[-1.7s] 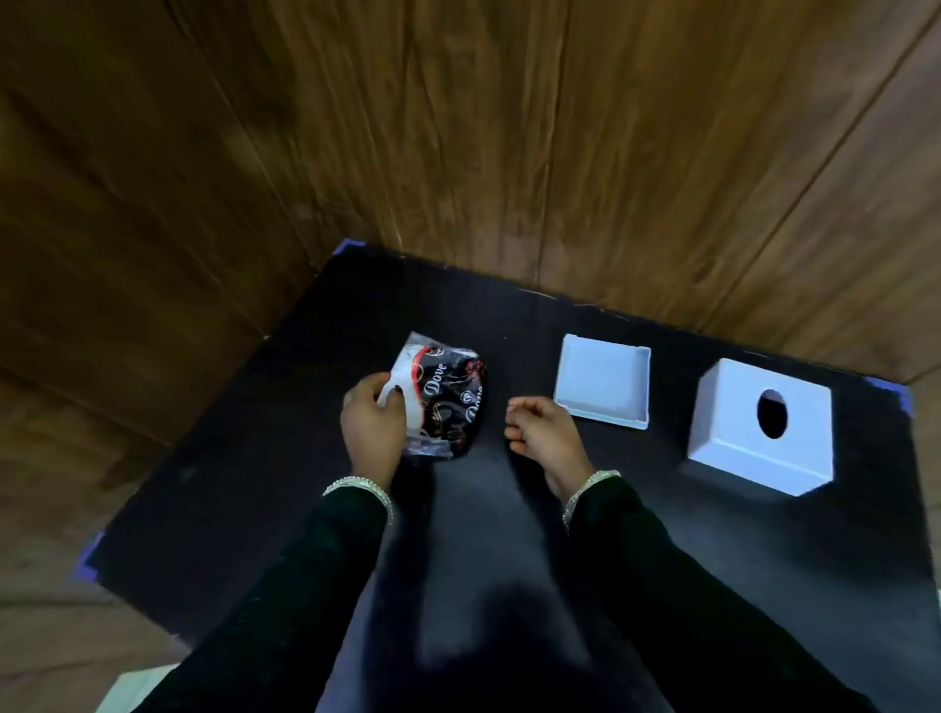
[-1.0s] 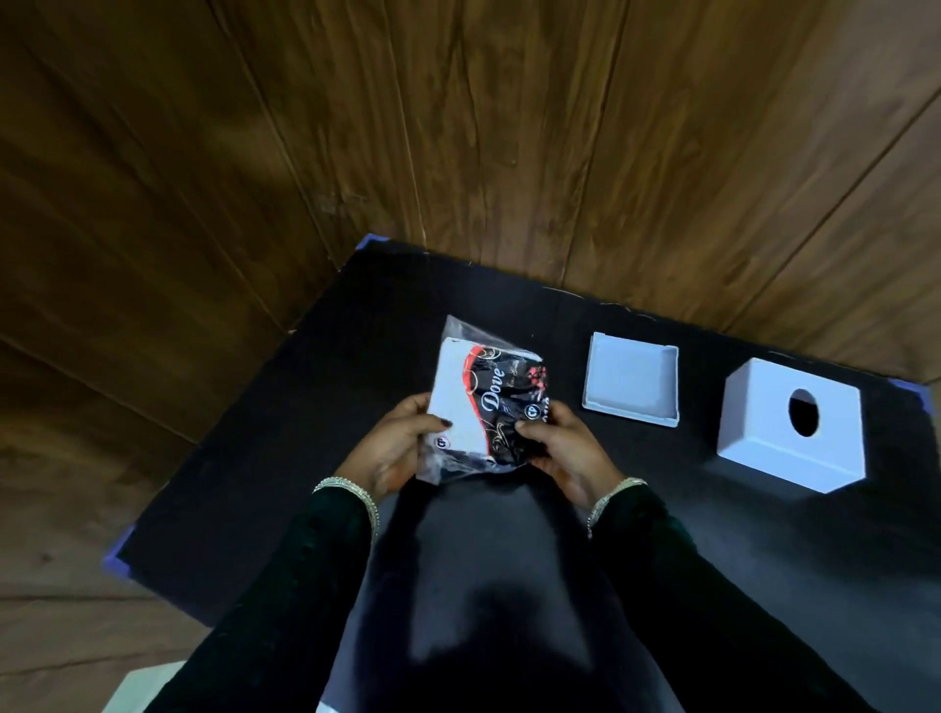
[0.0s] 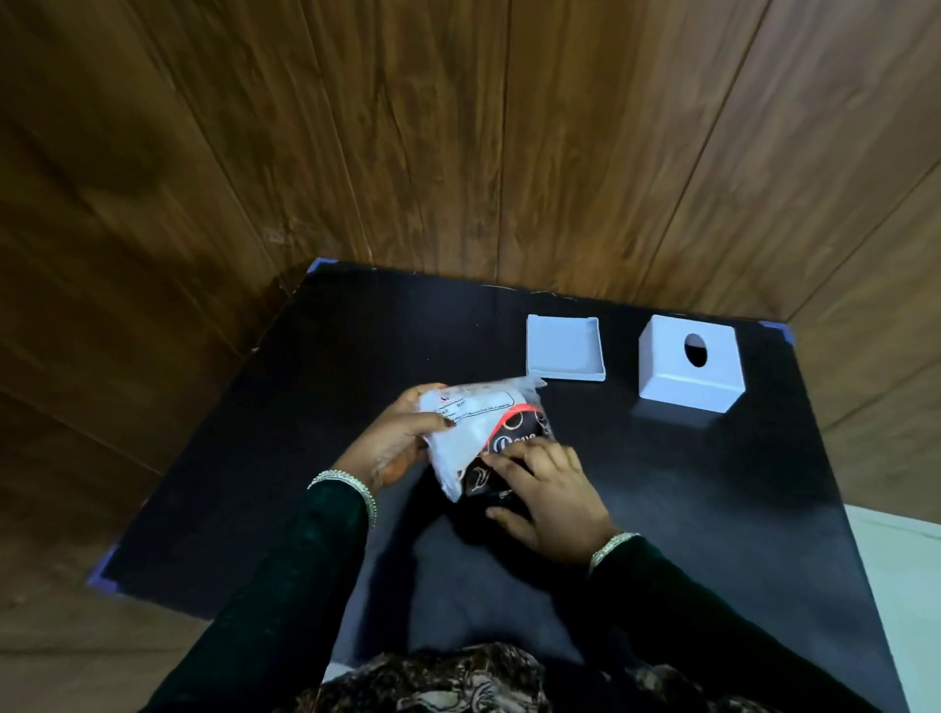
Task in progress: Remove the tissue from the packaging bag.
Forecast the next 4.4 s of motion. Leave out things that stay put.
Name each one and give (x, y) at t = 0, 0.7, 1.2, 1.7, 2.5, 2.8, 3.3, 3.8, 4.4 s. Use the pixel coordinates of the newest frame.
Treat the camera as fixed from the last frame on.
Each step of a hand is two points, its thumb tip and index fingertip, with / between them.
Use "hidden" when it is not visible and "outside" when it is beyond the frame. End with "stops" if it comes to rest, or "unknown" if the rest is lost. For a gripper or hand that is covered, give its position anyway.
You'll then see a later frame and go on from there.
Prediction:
clear and black plastic packaging bag: (487, 434) (483, 490) (487, 487) (484, 481) (502, 517) (496, 515) (493, 433) (480, 424) (494, 435)
stack of white tissues: (479, 429) (483, 478) (487, 480) (481, 470) (502, 510) (496, 507) (489, 439) (480, 419) (493, 433)
left hand: (452, 427)/(453, 391) (486, 434)/(470, 417) (492, 492)/(485, 472) (509, 508)/(495, 472) (508, 476)/(511, 475) (501, 454)/(514, 455) (535, 491)/(514, 434) (529, 469)/(513, 453) (482, 443)/(481, 444)
right hand: (496, 505)/(490, 449) (519, 459)/(516, 449) (517, 481)/(516, 453) (514, 472)/(512, 473) (507, 483)/(519, 489) (506, 480)/(517, 481) (542, 439)/(522, 446) (532, 441)/(529, 445) (553, 469)/(547, 466)

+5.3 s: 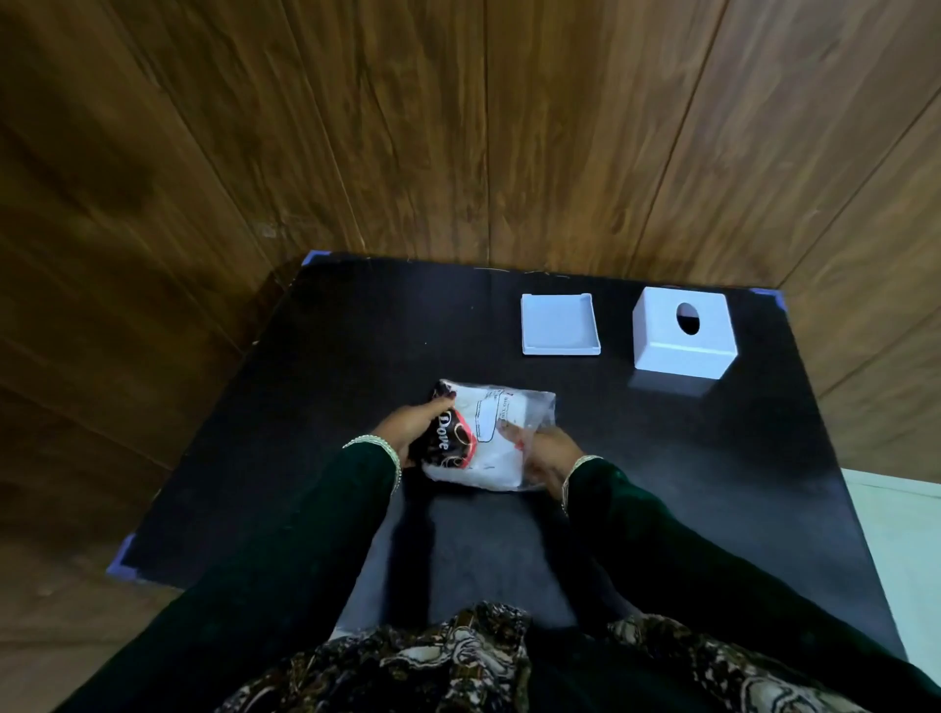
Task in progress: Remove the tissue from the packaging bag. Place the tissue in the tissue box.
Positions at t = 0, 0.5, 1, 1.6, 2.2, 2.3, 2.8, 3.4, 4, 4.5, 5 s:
clear and black plastic packaging bag: (485, 435) (471, 432) (471, 417) (443, 431) (454, 409) (439, 398) (424, 409) stops
stack of white tissues: (485, 437) (470, 428) (465, 421) (483, 422) (555, 381) (560, 376) (529, 394) (603, 379) (580, 391) (583, 361) (546, 364)
white tissue box with oval opening: (684, 332) (684, 332) (684, 332) (684, 332) (684, 332) (684, 332) (684, 332) (684, 332) (684, 332) (688, 318) (667, 322)
left hand: (460, 404)/(462, 422) (438, 420)/(453, 418) (423, 386)/(462, 402) (392, 425)/(395, 424) (433, 389)/(438, 380) (464, 414)/(463, 412) (479, 344)/(500, 375) (595, 362)/(607, 365) (579, 382)/(584, 383) (574, 367)/(575, 357) (539, 369)/(541, 358)
right hand: (494, 425)/(496, 432) (473, 412)/(474, 410) (453, 427)/(453, 414) (494, 425)/(485, 408) (557, 389)/(563, 374) (564, 381)/(569, 367) (542, 391)/(520, 382) (610, 374)/(600, 363) (598, 370)/(591, 382) (641, 337)/(679, 313) (660, 317)/(688, 316)

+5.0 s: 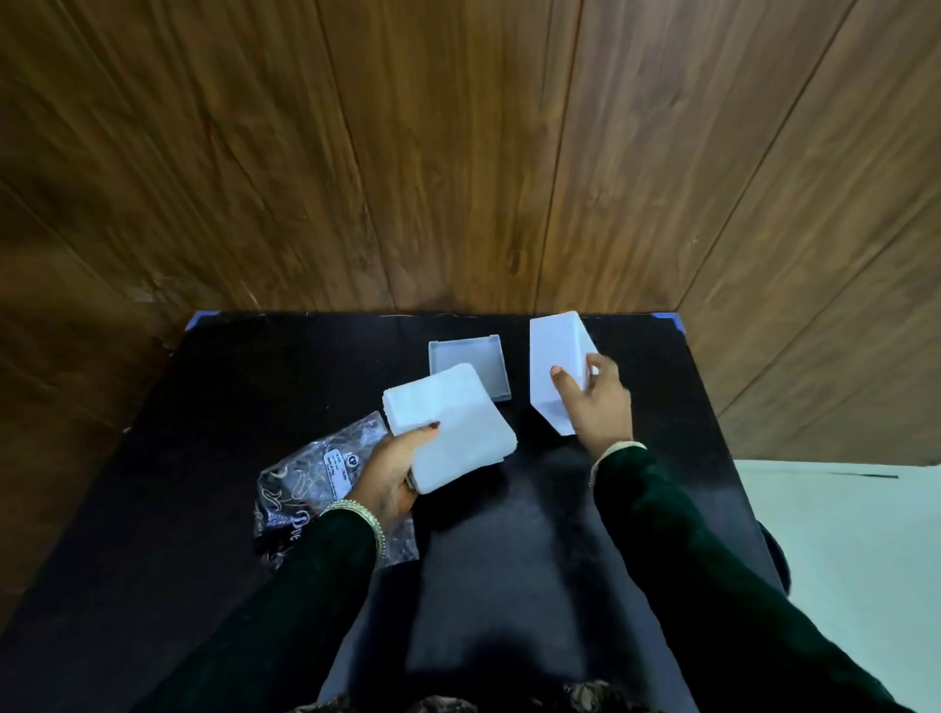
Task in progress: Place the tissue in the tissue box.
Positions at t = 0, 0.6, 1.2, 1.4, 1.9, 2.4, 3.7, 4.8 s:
stack of white tissues: (448, 425) (422, 474) (492, 490) (519, 493) (533, 504) (530, 512) (531, 537) (524, 531)
white tissue box with oval opening: (565, 369) (521, 512) (529, 573) (529, 573) (529, 573) (529, 573) (521, 575) (526, 544)
left hand: (440, 433)/(444, 417) (408, 483)/(413, 472) (476, 501)/(483, 494) (507, 501)/(511, 488) (505, 502)/(489, 504) (502, 513)/(488, 502) (506, 511)/(489, 485) (517, 570)/(508, 500)
right hand: (555, 366)/(587, 358) (587, 494)/(545, 505) (576, 448)/(518, 475) (538, 495)/(533, 484) (569, 500)/(570, 502) (578, 515)/(575, 511) (579, 536)/(589, 515) (545, 544)/(554, 508)

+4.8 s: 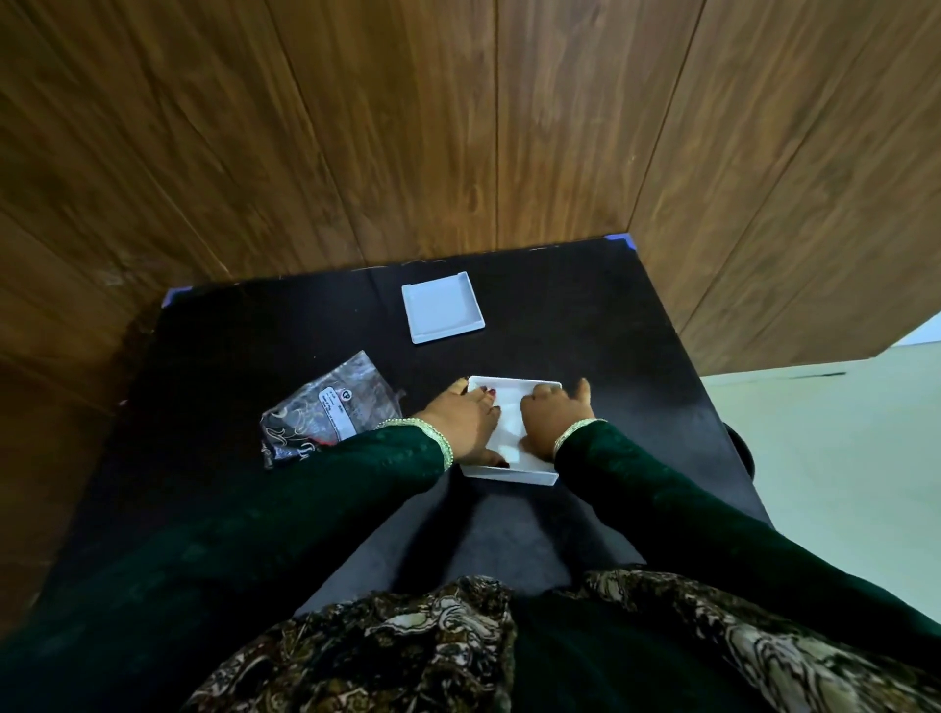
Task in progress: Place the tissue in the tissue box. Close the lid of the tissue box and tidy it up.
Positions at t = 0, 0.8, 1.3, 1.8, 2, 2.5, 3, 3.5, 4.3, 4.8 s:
stack of white tissues: (509, 429) (516, 426) (511, 423) (512, 419) (511, 416) (512, 413) (508, 396) (513, 410) stops
white square tissue box lid: (443, 307) (443, 307) (443, 307) (443, 307) (443, 307) (443, 307) (443, 307) (443, 307) (454, 290) (500, 363)
left hand: (506, 458)/(491, 406) (486, 431)/(477, 427) (482, 418)/(475, 381) (476, 435)/(467, 431) (507, 442)/(481, 439) (496, 455)/(483, 459) (498, 435)/(494, 434) (441, 338)/(444, 342) (417, 329)/(420, 312) (454, 362)/(461, 352)
right hand: (528, 435)/(533, 408) (548, 421)/(533, 387) (544, 429)/(540, 406) (552, 410)/(546, 414) (534, 419)/(542, 421) (541, 440)/(540, 444) (545, 425)/(534, 425) (495, 322)/(497, 329) (495, 306)/(483, 296) (535, 348)/(528, 333)

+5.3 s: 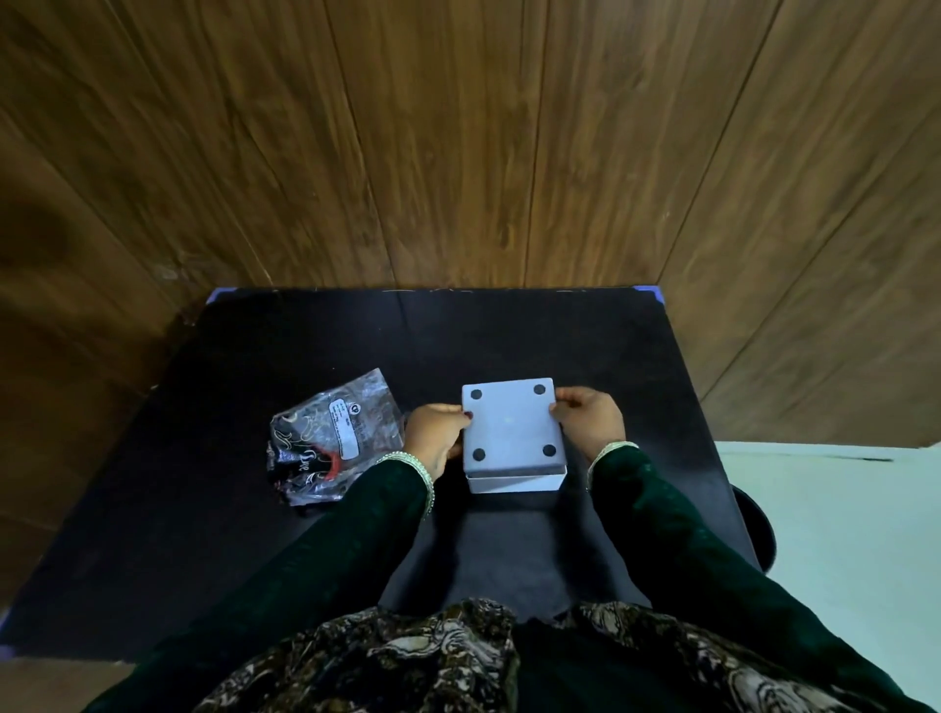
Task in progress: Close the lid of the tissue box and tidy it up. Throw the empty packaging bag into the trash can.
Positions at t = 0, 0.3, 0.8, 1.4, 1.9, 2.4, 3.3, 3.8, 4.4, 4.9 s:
stack of white tissues: hidden hidden hidden hidden hidden (529, 388) (575, 316) stops
white tissue box with oval opening: (515, 463) (515, 463) (515, 463) (512, 458) (501, 417) (529, 398) (576, 327) stops
white square tissue box lid: (512, 425) (512, 429) (513, 433) (514, 433) (499, 385) hidden hidden hidden hidden hidden
left hand: (469, 419)/(473, 410) (473, 419)/(470, 413) (475, 423)/(468, 416) (482, 422)/(486, 434) (464, 355)/(496, 391) (514, 377)/(523, 382) (555, 332)/(552, 316) (546, 336)/(548, 340) (368, 480)/(382, 492) (303, 467)/(311, 479)
right hand: (557, 406)/(550, 394) (560, 418)/(551, 405) (557, 423)/(549, 415) (537, 450)/(534, 452) (539, 443)/(536, 385) (554, 390)/(540, 405) (600, 316)/(596, 343) (608, 323)/(602, 351) (423, 414)/(420, 414) (354, 430)/(368, 422)

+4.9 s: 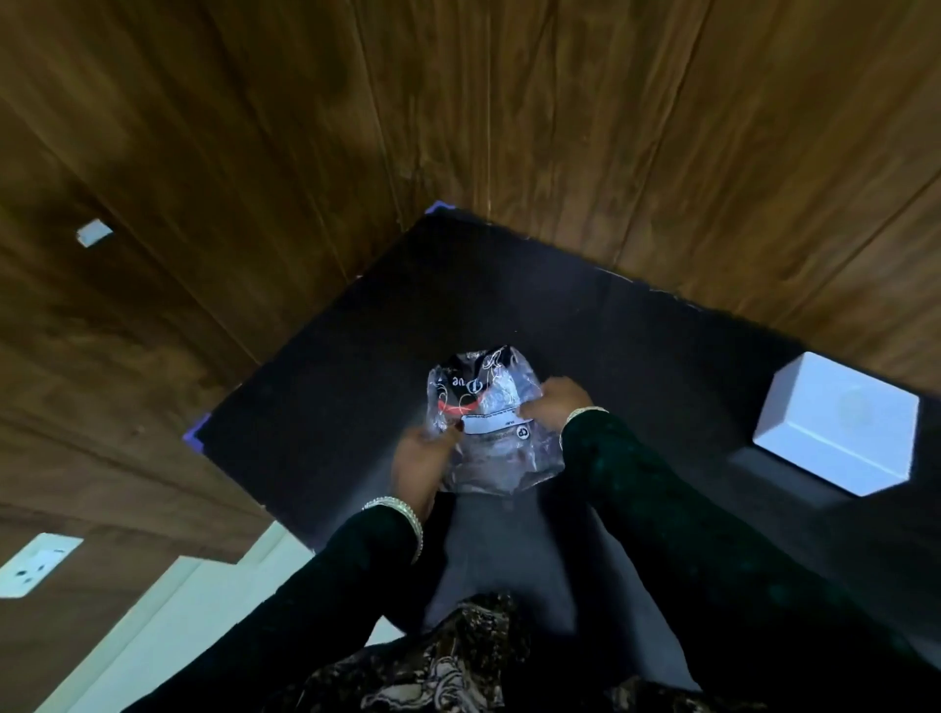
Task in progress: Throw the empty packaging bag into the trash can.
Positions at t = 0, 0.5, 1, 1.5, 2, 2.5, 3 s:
clear and black plastic packaging bag: (490, 419) (645, 469) outside outside outside outside (811, 685)
left hand: (459, 428)/(462, 442) (596, 462)/(598, 468) (799, 654)/(801, 673) outside outside outside (849, 709)/(861, 710)
right hand: (518, 412)/(532, 409) (698, 487)/(696, 477) outside outside outside outside outside/(862, 706)

